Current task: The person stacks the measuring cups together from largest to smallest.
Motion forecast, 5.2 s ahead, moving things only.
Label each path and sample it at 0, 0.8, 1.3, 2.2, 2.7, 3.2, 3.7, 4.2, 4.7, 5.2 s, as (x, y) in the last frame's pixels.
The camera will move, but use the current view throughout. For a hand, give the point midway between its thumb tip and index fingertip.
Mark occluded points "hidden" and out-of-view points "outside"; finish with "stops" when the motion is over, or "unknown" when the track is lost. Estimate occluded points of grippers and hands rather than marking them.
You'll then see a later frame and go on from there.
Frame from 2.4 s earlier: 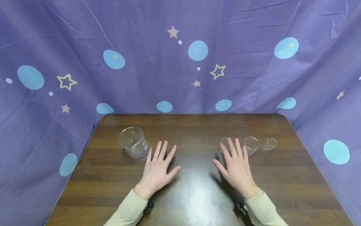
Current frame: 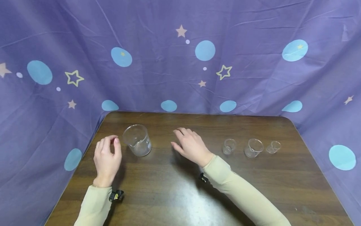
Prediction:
large clear measuring cup: (138, 141) (138, 141) (138, 140) (141, 140) (147, 141) (157, 143) (166, 146) (175, 148) (182, 150) (190, 152)
left hand: (112, 139) (116, 137) (120, 137) (124, 136) (130, 136) (141, 139) (151, 142) (160, 144) (170, 146) (180, 147)
right hand: (169, 137) (148, 138) (142, 137) (142, 136) (148, 137) (159, 139) (169, 142) (178, 145) (186, 147) (194, 149)

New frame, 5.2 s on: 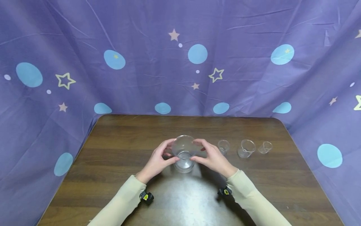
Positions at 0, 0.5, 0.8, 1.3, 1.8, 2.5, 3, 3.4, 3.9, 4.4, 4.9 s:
large clear measuring cup: (184, 153) (189, 154) (191, 155) stops
left hand: (174, 149) (180, 150) (183, 151) stops
right hand: (188, 150) (193, 152) (195, 153) (196, 153) (196, 153) (208, 152) (224, 148) (233, 146) (242, 146) (243, 148) (243, 149)

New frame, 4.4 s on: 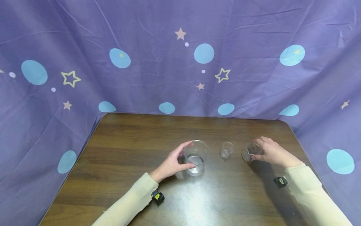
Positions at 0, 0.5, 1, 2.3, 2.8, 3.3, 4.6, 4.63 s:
medium clear measuring cup: (252, 151) (252, 153) (254, 155) (241, 154) (231, 150) (224, 145) (200, 148) (200, 148)
right hand: (248, 150) (249, 151) (251, 152) (237, 151) (229, 145) (221, 143) (197, 147) (196, 148)

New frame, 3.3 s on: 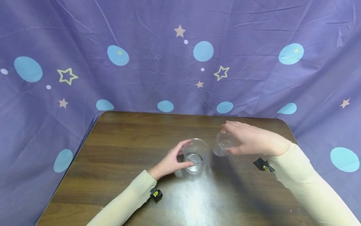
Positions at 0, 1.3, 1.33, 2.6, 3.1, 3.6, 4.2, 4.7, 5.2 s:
medium clear measuring cup: (224, 144) (200, 147) (200, 147) (194, 154) (193, 156) stops
right hand: (221, 142) (196, 146) (196, 146) (191, 154) (191, 155) (191, 155) (191, 155) (193, 154) (198, 150)

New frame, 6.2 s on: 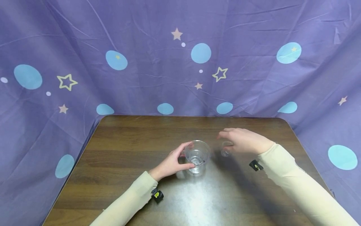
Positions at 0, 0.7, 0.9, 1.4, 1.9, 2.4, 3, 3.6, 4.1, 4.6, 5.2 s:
small clear measuring cup: (226, 149) (226, 148) (226, 149) (226, 148) (228, 149) (230, 151) (230, 150) (228, 147) (225, 145) (217, 143) (206, 143)
right hand: (217, 145) (225, 147) (225, 147) (225, 149) (225, 149) (227, 151) (228, 149) (226, 145) (223, 144) (215, 142) (203, 143)

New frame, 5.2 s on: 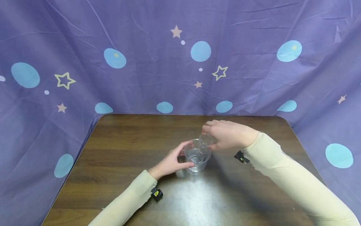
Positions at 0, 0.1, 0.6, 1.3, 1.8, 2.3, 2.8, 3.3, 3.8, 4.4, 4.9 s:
small clear measuring cup: (206, 143) (204, 143) (198, 150) (196, 155) (195, 156) (195, 156) (195, 156) stops
right hand: (203, 142) (201, 143) (194, 149) (192, 154) (192, 155) (192, 155) (193, 155) (192, 153) (200, 151) (213, 146) (226, 148)

